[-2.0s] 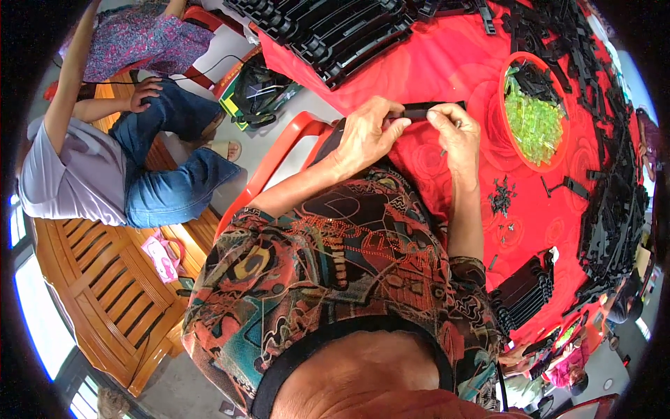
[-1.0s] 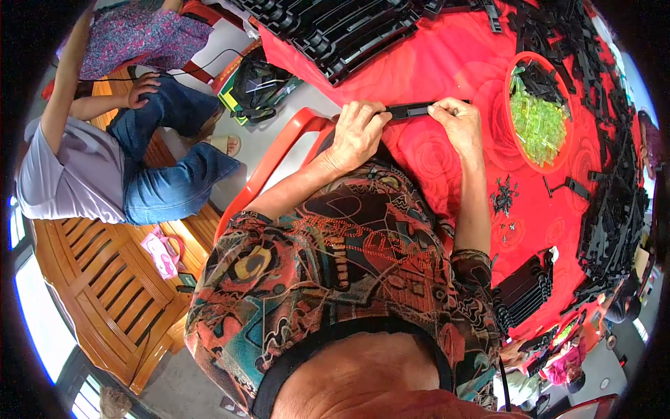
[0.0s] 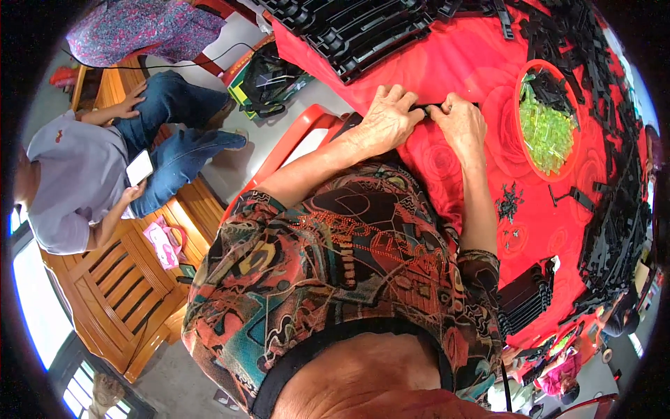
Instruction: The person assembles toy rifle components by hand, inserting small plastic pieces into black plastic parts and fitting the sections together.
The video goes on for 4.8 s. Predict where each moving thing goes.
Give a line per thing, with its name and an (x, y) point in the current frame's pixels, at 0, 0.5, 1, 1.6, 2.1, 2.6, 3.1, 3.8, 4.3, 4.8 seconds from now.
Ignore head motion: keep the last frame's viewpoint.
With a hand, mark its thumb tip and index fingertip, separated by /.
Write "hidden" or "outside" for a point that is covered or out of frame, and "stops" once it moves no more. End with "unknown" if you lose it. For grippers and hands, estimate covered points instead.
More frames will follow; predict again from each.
long black plastic part: (425, 109) (432, 107) (426, 110) (428, 108) (429, 110) (428, 110) (429, 110) (428, 111) (433, 110) (414, 91)
thin metal hand tool: hidden hidden (485, 124) hidden hidden hidden hidden hidden hidden (454, 126)
left hand: (410, 123)/(414, 116) (415, 121)/(419, 114) (412, 120)/(419, 113) (412, 119)/(415, 112) (421, 119)/(420, 113) (419, 119)/(428, 111) (420, 119)/(430, 111) (419, 121)/(428, 114) (422, 122)/(432, 112) (404, 107)/(414, 92)
right hand: (432, 108)/(447, 111) (432, 107)/(448, 104) (430, 106)/(442, 99) (455, 111)/(449, 103) (452, 119)/(446, 111) (468, 113)/(458, 108) (489, 101)/(480, 89) (481, 99)/(473, 88) (487, 98)/(479, 90) (482, 92)/(469, 86)

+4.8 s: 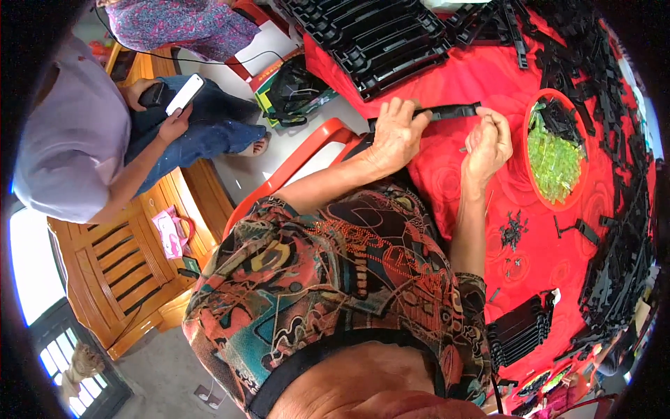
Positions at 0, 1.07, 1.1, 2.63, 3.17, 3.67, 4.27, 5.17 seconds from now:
long black plastic part: (429, 113) (416, 118) (416, 118) (414, 67) (405, 72) stops
thin metal hand tool: (464, 150) hidden hidden (452, 148) (436, 156) (427, 157) (427, 155) (423, 152)
left hand: (419, 129)/(430, 115) (407, 132)/(416, 119) (407, 132)/(416, 119) (406, 86)/(398, 77) (404, 64)/(399, 51) (432, 181)/(415, 178) stops
right hand: (493, 118)/(481, 112) (470, 85)/(451, 85) (470, 86)/(451, 86) (494, 131)/(485, 127) (472, 133)/(462, 131) (460, 132)/(456, 131) (457, 128)/(453, 127) (446, 124)/(442, 118)

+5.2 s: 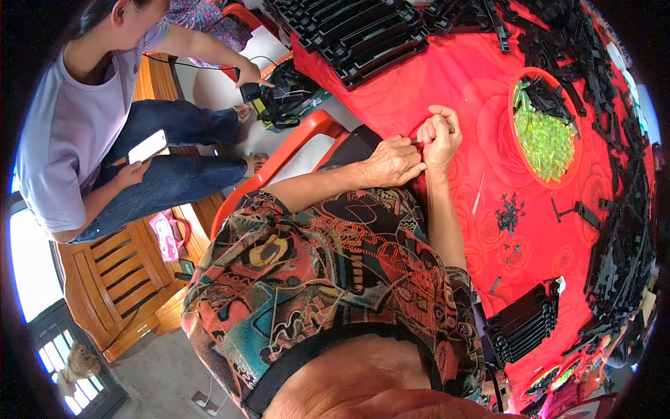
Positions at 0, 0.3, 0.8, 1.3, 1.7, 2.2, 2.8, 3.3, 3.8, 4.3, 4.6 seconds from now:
long black slotted plastic part: (499, 28) (499, 28) (503, 35) (502, 43) (497, 84) (472, 113) (469, 115) (474, 117) (450, 129) (459, 142) (465, 143)
left hand: (423, 169)/(408, 166) (423, 171)/(409, 167) (424, 151)/(409, 153) (423, 131)/(416, 125) (406, 91)/(400, 69) (424, 122)/(423, 101) (432, 147)/(436, 143) (426, 131)/(430, 127) (419, 140)/(442, 118) (429, 138)/(442, 124) (423, 144)/(438, 124)
right hand: (437, 114)/(433, 109) (438, 114)/(429, 110) (475, 53)/(487, 44) (488, 67)/(500, 65) (467, 102)/(482, 107) (437, 142)/(452, 143) (429, 147)/(460, 133) (448, 152)/(476, 141) (456, 175)/(469, 159) (491, 177)/(496, 183) (520, 170)/(515, 173)

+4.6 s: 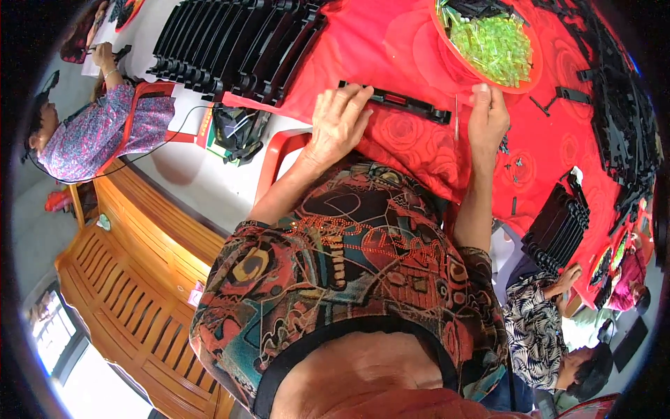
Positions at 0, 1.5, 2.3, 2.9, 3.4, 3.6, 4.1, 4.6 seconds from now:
long black slotted plastic part: (396, 101) (419, 112) (421, 111) (422, 112) (420, 112) (414, 113) (437, 110) (427, 110)
small translucent green plastic piece: hidden hidden hidden (515, 68) (422, 109) (414, 110) (391, 114) (499, 192)
thin metal hand tool: hidden hidden hidden hidden (449, 117) (444, 95) (408, 121) (517, 214)
left hand: (368, 112)/(369, 87) (388, 114)/(393, 88) (390, 114)/(389, 96) (393, 114)/(390, 96) (392, 120)/(392, 102) (398, 122)/(399, 96) (391, 115)/(397, 97) (398, 114)/(397, 96)
right hand: (478, 86)/(476, 90) (496, 111)/(488, 90) (510, 55)/(515, 54) (501, 63)/(504, 64) (434, 108)/(441, 113) (436, 89)/(446, 91) (402, 120)/(413, 115) (508, 203)/(510, 200)

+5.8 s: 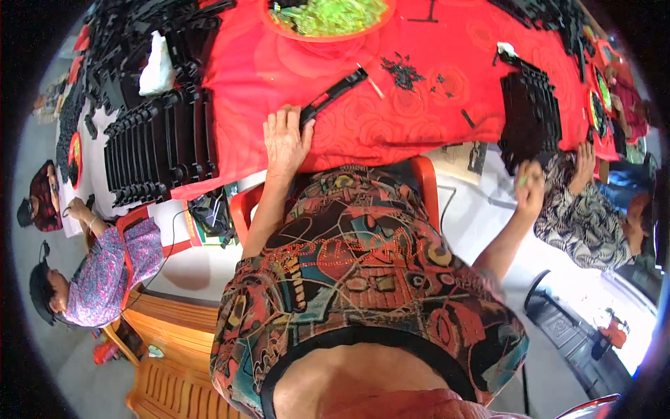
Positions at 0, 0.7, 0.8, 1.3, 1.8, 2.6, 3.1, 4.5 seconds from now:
long black slotted plastic part: (328, 96) (318, 94) (322, 93) (291, 97) stops
small translucent green plastic piece: (522, 182) (539, 194) (539, 199) (396, 154) hidden hidden hidden hidden
thin metal hand tool: hidden (564, 179) (565, 192) (416, 169) hidden hidden hidden (437, 265)
curved black plastic part: hidden (501, 188) (501, 188) (501, 188) (425, 225) (400, 250) (404, 252) (465, 234)
left hand: (312, 119)/(300, 106) (301, 119)/(286, 102) (302, 117)/(283, 94) (399, 160)/(399, 144) (421, 146)/(440, 142) (389, 157)/(409, 151) (384, 157)/(403, 150) (404, 163)/(417, 158)
right hand: (532, 177)/(530, 174) (552, 189)/(544, 176) (546, 190)/(542, 178) (410, 163)/(415, 152) (427, 217)/(426, 212) (391, 227)/(386, 230) (397, 226)/(395, 227) (452, 250)/(452, 248)

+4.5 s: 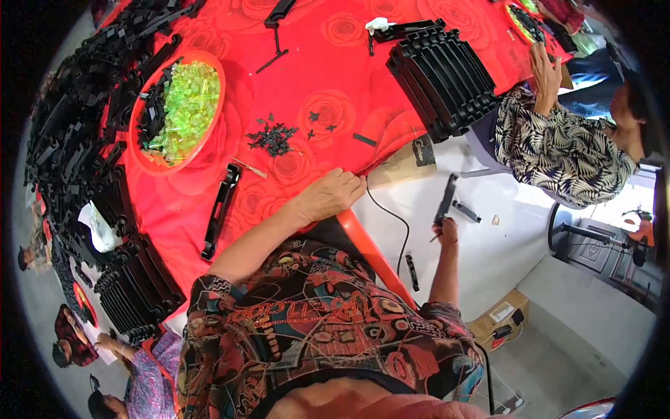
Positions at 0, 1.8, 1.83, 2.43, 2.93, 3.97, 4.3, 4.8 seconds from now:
curved black plastic part: (411, 272) (411, 272) (411, 272) (423, 270) (426, 279) (495, 218) (475, 213) (443, 209)
left hand: (351, 195)/(360, 183) (347, 189)/(357, 175) (346, 189)/(358, 174) (377, 176)/(398, 167) (369, 164)/(388, 159) (375, 166)/(395, 161) stops
right hand: (442, 217)/(441, 217) (501, 152)/(497, 150) (493, 167)/(489, 166) (413, 260)/(411, 258) (407, 262)/(413, 264) (470, 215)/(477, 214) (444, 211)/(451, 211) (414, 216)/(419, 212)

